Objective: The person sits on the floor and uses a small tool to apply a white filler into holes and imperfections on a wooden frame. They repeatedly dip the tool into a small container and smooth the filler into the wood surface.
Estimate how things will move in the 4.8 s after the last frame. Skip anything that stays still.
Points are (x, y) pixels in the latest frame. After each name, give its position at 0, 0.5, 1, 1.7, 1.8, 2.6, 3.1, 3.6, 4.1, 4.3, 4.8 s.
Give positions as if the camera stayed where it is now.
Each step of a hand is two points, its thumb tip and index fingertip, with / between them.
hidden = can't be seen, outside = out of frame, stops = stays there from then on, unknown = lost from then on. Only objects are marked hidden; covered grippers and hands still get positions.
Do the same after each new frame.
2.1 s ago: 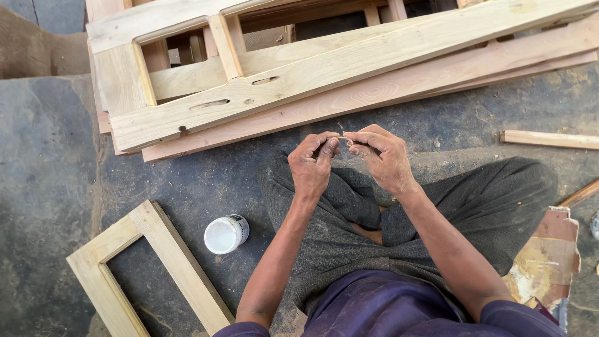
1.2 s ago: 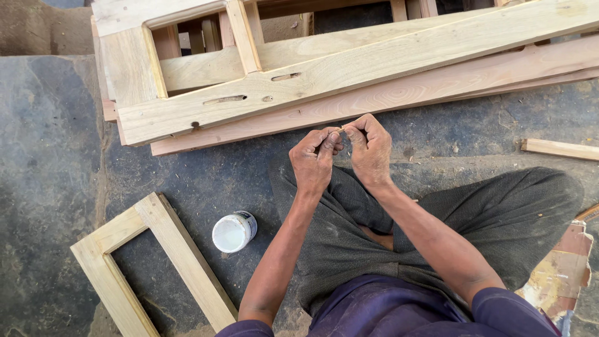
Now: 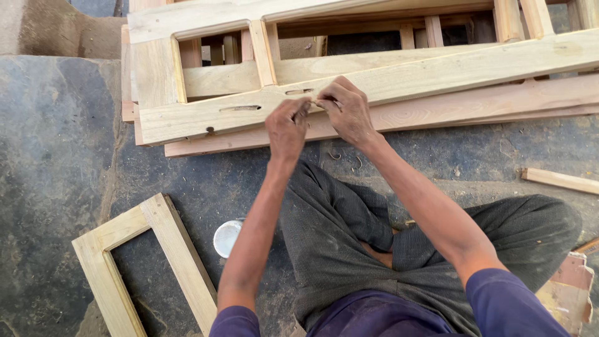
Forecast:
small wood sliver: (313, 101) (299, 90) stops
left hand: (308, 106)/(308, 99) (295, 89)/(293, 87) (293, 90)/(291, 90) (304, 118)/(295, 86) (304, 119)/(295, 86) stops
right hand: (319, 99)/(322, 102) (308, 88)/(310, 89) (309, 85)/(308, 90) (308, 118)/(305, 88) (309, 118)/(305, 87) (312, 116)/(305, 90) (312, 114)/(307, 87) (316, 111)/(308, 89) (317, 114)/(305, 90) (317, 113)/(307, 90) (309, 116)/(305, 89)

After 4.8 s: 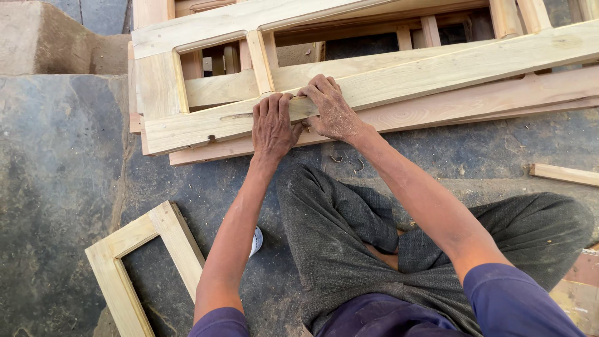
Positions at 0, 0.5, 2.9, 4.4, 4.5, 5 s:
long pale wooden frame: (374, 88) (374, 88) (367, 64) (434, 64) (443, 56) (439, 61)
flat putty scraper: hidden hidden outside (324, 109) (305, 100) (325, 99)
left hand: (306, 126)/(288, 94) (312, 129)/(297, 94) (310, 153)/(285, 130) (255, 96)/(248, 104) stops
right hand: (307, 120)/(301, 93) (318, 118)/(311, 87) outside (340, 110)/(322, 117) (330, 94)/(307, 104) (348, 76)/(334, 104)

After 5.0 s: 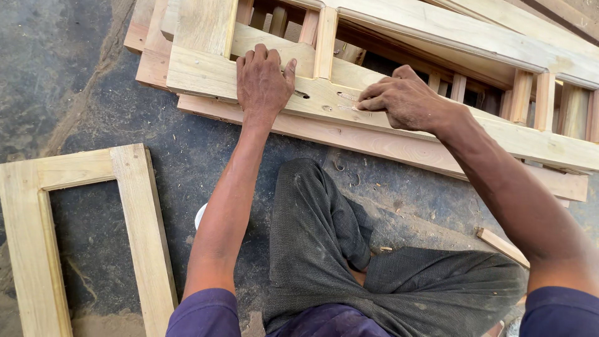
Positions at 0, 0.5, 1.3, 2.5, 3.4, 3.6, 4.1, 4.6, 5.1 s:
long pale wooden frame: (440, 122) (427, 117) (433, 118) (441, 125) (427, 121) (439, 123) (421, 118) (426, 122) (422, 118)
flat putty scraper: (359, 106) (349, 91) (356, 86) (369, 111) (345, 109) (370, 97) (360, 91) (350, 85) (345, 97)
left hand: (292, 63)/(275, 67) (293, 62)/(276, 66) (294, 61)/(276, 65) (295, 64)/(278, 68) (292, 62)/(275, 66) (292, 63)/(274, 67) (290, 62)/(273, 69) (282, 58)/(272, 45) (281, 57)/(272, 58)
right hand: (396, 98)/(363, 114) (357, 104)/(348, 93) (361, 102)/(348, 87) (401, 101)/(371, 118) (363, 120)/(341, 112) (381, 107)/(365, 93) (327, 84)/(330, 91) (354, 87)/(347, 94) (354, 119)/(342, 100)

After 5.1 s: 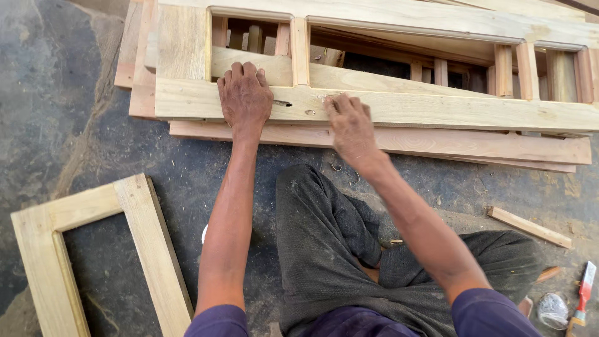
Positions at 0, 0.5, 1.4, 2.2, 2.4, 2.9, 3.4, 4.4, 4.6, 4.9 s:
long pale wooden frame: (407, 110) (426, 107) (426, 107) (398, 108) (401, 107) (400, 107) stops
flat putty scraper: (329, 100) (323, 98) (323, 100) (315, 122) (291, 105) (320, 105) (310, 121) (305, 103) (297, 109) (331, 104)
left hand: (261, 72)/(253, 74) (262, 69)/(253, 77) (261, 70)/(253, 79) (255, 68)/(246, 75) (255, 64)/(246, 72) stops
right hand: (341, 120)/(327, 103) (357, 92)/(326, 105) (357, 91)/(325, 101) (342, 124)/(314, 120) (322, 101)/(292, 107) (339, 108)/(313, 109) (329, 142)/(306, 122) (327, 111)/(303, 106) (309, 137)/(292, 111) (341, 113)/(328, 109)

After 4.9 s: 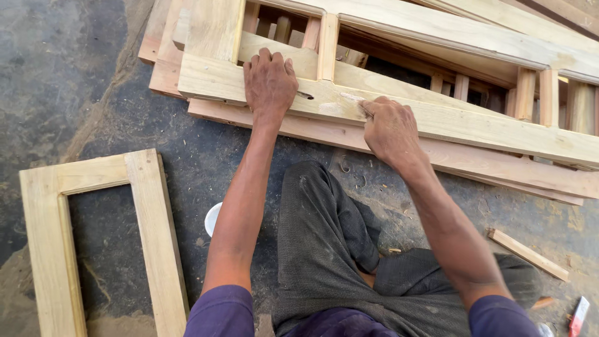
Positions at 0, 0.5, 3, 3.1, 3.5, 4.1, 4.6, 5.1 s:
long pale wooden frame: (432, 120) (429, 118) (474, 136) stops
flat putty scraper: (362, 110) hidden outside outside outside outside hidden hidden
thin curved wood shaving: hidden hidden outside outside outside (506, 335) outside (517, 277)
right hand: (371, 119)/(358, 114) (322, 111)/(324, 120) outside outside outside (459, 321)/(459, 320) (488, 270)/(496, 265) (418, 234)/(415, 230)

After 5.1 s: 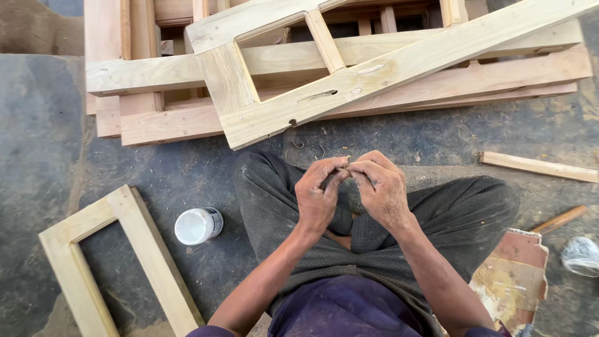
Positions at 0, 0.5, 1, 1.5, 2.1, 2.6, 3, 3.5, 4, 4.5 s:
thin curved wood shaving: (346, 166) (282, 148) (275, 116) (269, 73) (281, 78) (309, 85) (343, 120) (356, 127) (358, 128) (355, 134)
left hand: (347, 172)/(346, 161) (317, 161)/(318, 152) (315, 146)/(317, 143) (304, 98)/(304, 94) (308, 104)/(306, 104) (308, 103)/(305, 102) (305, 107)/(313, 101) (307, 102)/(311, 95) (301, 98)/(301, 97) (307, 108)/(306, 95)
right hand: (353, 170)/(349, 168) (323, 163)/(323, 159) (318, 143)/(323, 144) (311, 108)/(310, 95) (318, 102)/(315, 99) (338, 107)/(340, 103) (360, 141)/(360, 137) (359, 143)/(359, 139) stops

